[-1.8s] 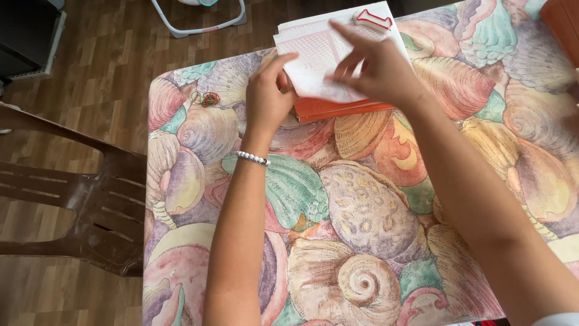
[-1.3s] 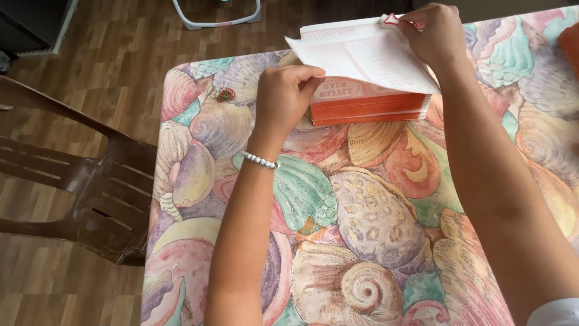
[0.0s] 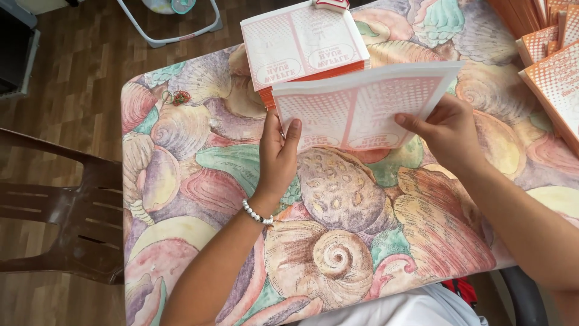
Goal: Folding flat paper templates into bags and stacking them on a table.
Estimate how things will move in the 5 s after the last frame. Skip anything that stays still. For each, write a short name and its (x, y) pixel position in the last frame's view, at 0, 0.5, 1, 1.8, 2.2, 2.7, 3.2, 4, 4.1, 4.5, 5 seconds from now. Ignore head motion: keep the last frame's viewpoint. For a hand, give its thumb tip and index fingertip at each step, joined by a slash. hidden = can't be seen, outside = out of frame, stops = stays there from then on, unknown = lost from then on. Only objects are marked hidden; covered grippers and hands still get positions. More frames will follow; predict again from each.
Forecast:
pink-printed white paper bag template: (355, 109) (360, 115) (359, 111) (354, 112) (355, 112) (347, 131) (369, 193) (362, 201) (361, 201) (361, 202) (355, 155)
left hand: (297, 120)/(296, 103) (301, 127)/(296, 119) (298, 126)/(301, 139) (293, 125)/(294, 139) (298, 127)/(300, 110) (297, 128)/(302, 140) (316, 204)/(316, 216) (302, 165)/(306, 164) (302, 165)/(305, 164) (303, 165)/(306, 161) (306, 151)/(310, 149)
right hand: (400, 120)/(401, 99) (399, 122)/(406, 94) (401, 118)/(406, 104) (398, 120)/(405, 103) (395, 123)/(398, 107) (340, 116)/(368, 66) (366, 138)/(365, 140) (349, 156)/(343, 152) stops

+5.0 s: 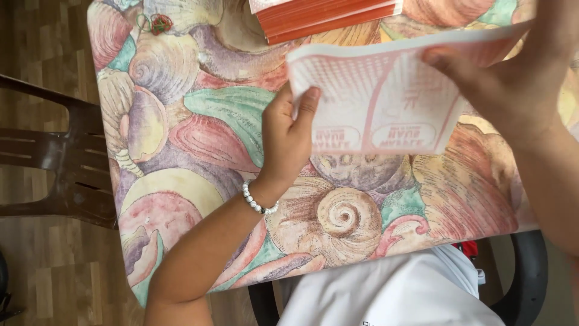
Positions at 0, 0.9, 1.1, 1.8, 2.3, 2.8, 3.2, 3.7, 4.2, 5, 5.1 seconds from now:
pink-printed white paper bag template: (380, 98) (380, 68) (380, 69) (376, 65) (357, 74) (377, 155) (364, 152) (366, 147) (363, 149) (335, 63) (335, 54)
left hand: (317, 91)/(322, 89) (293, 89)/(295, 115) (296, 89)/(296, 112) (291, 90)/(295, 110) (289, 93)/(300, 110) (291, 148)/(292, 133) (299, 109)/(300, 103) (296, 110)/(299, 105) (294, 110)/(298, 102) (254, 82)/(256, 69) (257, 83)/(251, 75)

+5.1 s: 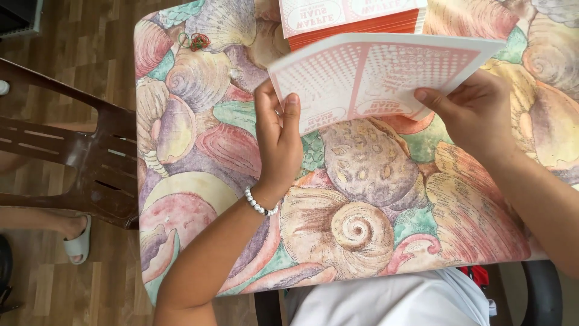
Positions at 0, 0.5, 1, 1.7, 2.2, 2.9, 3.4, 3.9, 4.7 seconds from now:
pink-printed white paper bag template: (361, 77) (365, 82) (368, 83) (367, 82) (363, 83) (372, 176) (371, 166) (370, 165) (374, 167)
left hand: (291, 98)/(286, 91) (293, 103)/(298, 119) (294, 101)/(295, 119) (296, 101)/(300, 117) (296, 101)/(303, 104) (291, 143)/(284, 121) (315, 127)/(317, 125) (312, 125)/(316, 126) (315, 129)/(306, 149)
right hand: (419, 95)/(424, 78) (414, 101)/(420, 87) (414, 99)/(421, 83) (408, 101)/(413, 92) (353, 84)/(382, 14) (344, 118)/(346, 118) (348, 118)/(344, 119) (360, 119)/(355, 121) (359, 134)/(345, 124)

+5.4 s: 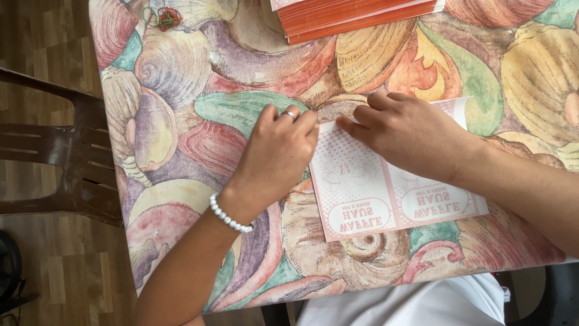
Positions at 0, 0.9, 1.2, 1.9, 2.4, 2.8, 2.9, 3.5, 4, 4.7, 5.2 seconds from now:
left hand: (311, 132)/(309, 139) (320, 149)/(336, 125) (316, 141)/(339, 124) (337, 148)/(347, 121) (338, 144)/(373, 114) (343, 144)/(380, 112) (345, 145)/(379, 112) (357, 144)/(379, 114) (352, 141)/(384, 114) (332, 146)/(361, 119) (392, 137)/(367, 124)
right hand: (375, 129)/(342, 121) (373, 131)/(364, 124) (367, 129)/(369, 123) (417, 122)/(402, 111) (423, 125)/(401, 106) (424, 122)/(402, 109) (424, 122)/(404, 108) (456, 116)/(435, 102) (451, 117)/(434, 110) (419, 118)/(403, 116) (455, 111)/(443, 108)

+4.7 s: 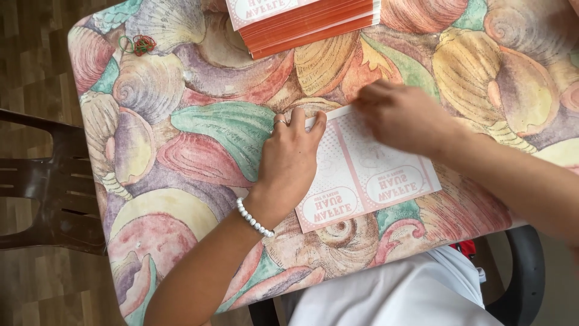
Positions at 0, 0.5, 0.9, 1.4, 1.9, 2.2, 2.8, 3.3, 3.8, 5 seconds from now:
pink-printed white paper bag template: (348, 160) (350, 162) (352, 159) (405, 126) (394, 79) (388, 103) (348, 170) (337, 164) (341, 166) (341, 168)
left hand: (298, 139)/(320, 113) (349, 127)/(327, 118) (365, 127)/(350, 91) (385, 93)/(371, 90) (344, 98)/(340, 90) (338, 100)/(332, 108) (278, 137)/(267, 122) (295, 150)/(275, 115) (296, 150)/(276, 107) (293, 150)/(297, 106)
right hand: (369, 108)/(356, 108) (399, 100)/(390, 98) (451, 54)/(438, 39) (489, 17)/(481, 6) (411, 15)/outside (309, 45)/(311, 34) (287, 102)/(281, 98) (287, 109)/(280, 102) (294, 119)/(292, 119) (323, 120)/(322, 120)

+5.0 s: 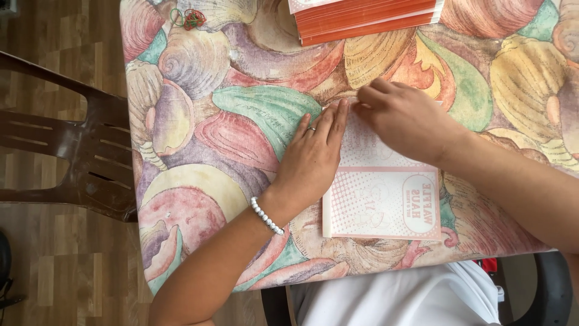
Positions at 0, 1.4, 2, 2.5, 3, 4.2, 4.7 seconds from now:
pink-printed white paper bag template: (382, 168) (390, 166) (391, 166) (392, 167) (388, 169) (406, 125) (423, 110)
left hand: (334, 144)/(348, 100) (352, 136)/(366, 102) (355, 129)/(378, 99) (353, 128)/(384, 104) (354, 131)/(383, 105) (352, 88)/(340, 72) (354, 113)/(363, 103)
right hand: (369, 118)/(367, 118) (433, 120)/(420, 109) (438, 121)/(407, 107) (433, 118)/(408, 104) (459, 113)/(446, 110) (439, 119)/(433, 98) (465, 109)/(459, 96)

